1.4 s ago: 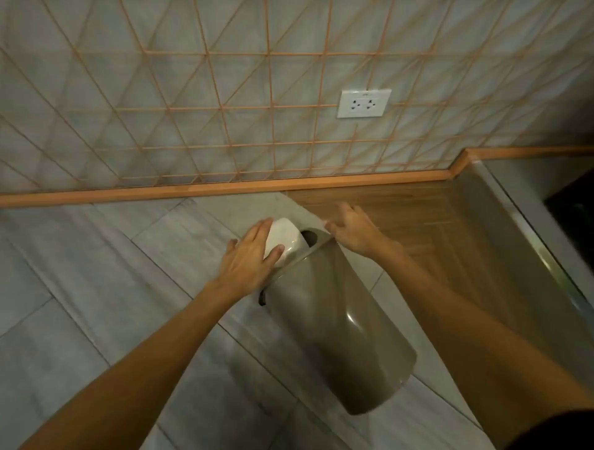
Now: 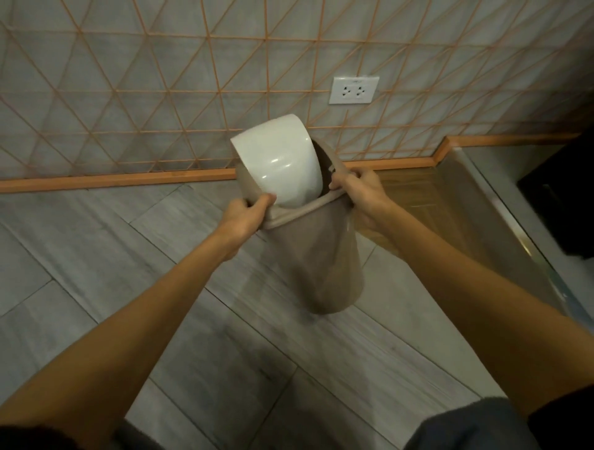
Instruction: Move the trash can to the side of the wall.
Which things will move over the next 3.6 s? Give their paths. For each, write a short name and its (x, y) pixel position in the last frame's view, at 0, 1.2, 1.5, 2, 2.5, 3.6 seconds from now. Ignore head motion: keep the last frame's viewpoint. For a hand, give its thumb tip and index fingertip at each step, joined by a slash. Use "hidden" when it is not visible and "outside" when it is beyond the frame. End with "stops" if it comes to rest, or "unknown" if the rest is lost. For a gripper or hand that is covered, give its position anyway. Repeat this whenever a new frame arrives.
brown trash can with white swing lid: (302, 215) (305, 215) (303, 213) (288, 183) (277, 161) (268, 149)
left hand: (272, 193)/(267, 203) (308, 245)/(258, 176) (291, 247)/(254, 172) (275, 207)/(236, 138) (261, 178)/(224, 114) (249, 160)/(216, 101)
right hand: (329, 181)/(339, 175) (345, 252)/(350, 185) (344, 247)/(347, 197) (322, 211)/(330, 170) (308, 179)/(315, 144) (296, 165)/(301, 137)

